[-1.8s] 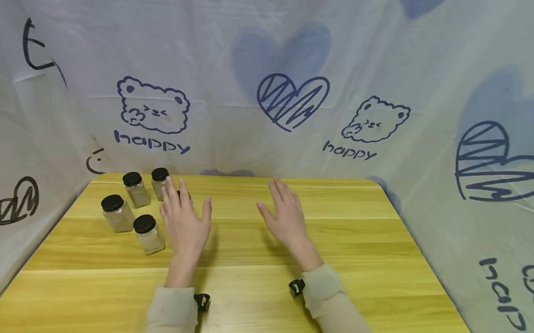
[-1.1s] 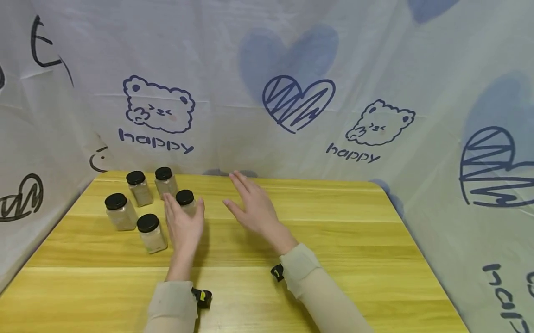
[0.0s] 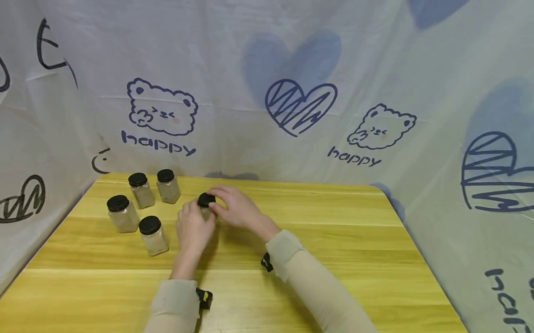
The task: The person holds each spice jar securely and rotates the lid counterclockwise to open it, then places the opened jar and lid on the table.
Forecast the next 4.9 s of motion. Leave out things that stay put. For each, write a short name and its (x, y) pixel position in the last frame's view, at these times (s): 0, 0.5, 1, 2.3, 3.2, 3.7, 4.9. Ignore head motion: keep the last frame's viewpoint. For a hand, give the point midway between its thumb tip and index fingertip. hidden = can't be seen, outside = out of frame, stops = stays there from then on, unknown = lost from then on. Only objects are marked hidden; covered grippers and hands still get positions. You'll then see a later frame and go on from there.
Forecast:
small clear spice jar: (208, 211) (233, 215) (270, 229) (281, 238) stops
black jar lid with white liner: (206, 200) (233, 203) (272, 215) (284, 224) stops
left hand: (209, 203) (233, 206) (267, 219) (278, 227) stops
right hand: (210, 196) (231, 200) (267, 213) (280, 221) (278, 223) stops

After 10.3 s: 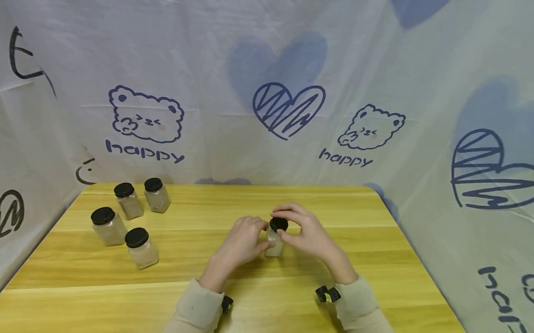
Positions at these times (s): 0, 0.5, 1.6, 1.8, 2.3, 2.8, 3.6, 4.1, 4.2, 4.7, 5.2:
small clear spice jar: (275, 242) (283, 237) (318, 219) (320, 217) (326, 216) stops
black jar lid with white liner: (279, 224) (305, 225) (339, 245) (339, 248) (339, 249) stops
left hand: (271, 234) (279, 229) (311, 212) (314, 211) (319, 209) (319, 209) (305, 195) (269, 192) (260, 192) (207, 198) (160, 213)
right hand: (273, 221) (297, 220) (334, 240) (335, 242) (335, 243) (332, 245) (322, 218) (302, 201) (298, 199) (269, 190) (232, 196)

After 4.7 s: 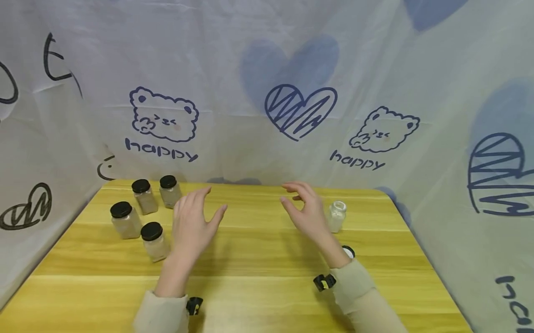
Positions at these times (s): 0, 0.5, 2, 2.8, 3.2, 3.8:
small clear spice jar: (156, 245) hidden (157, 244) (176, 238) (203, 231) (249, 224)
black jar lid with white liner: (151, 231) (151, 231) (150, 230) (171, 224) (200, 217) (249, 210)
left hand: (219, 196) (174, 209) (155, 236) (176, 234) (201, 228) (245, 217)
right hand: (279, 190) (243, 195) (157, 228) (174, 224) (201, 217) (249, 210)

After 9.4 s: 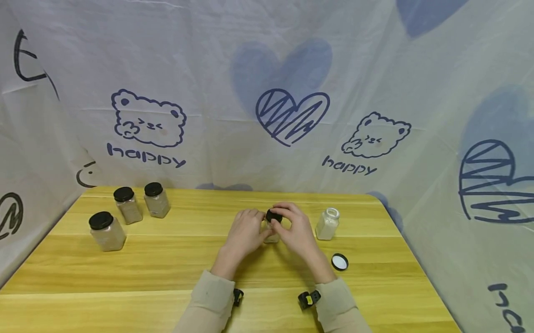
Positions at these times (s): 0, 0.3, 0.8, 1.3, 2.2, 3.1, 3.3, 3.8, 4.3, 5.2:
small clear spice jar: (272, 230) (272, 230) (272, 230) (273, 230) (272, 230) (272, 230) (273, 231) (272, 231) (272, 230) (282, 221)
black jar lid with white liner: (275, 216) (274, 216) (274, 216) (274, 216) (274, 216) (274, 217) (275, 216) (274, 216) (274, 214) (301, 220)
right hand: (269, 212) (268, 212) (268, 212) (267, 212) (267, 213) (268, 213) (268, 211) (268, 213) (269, 211) (295, 216)

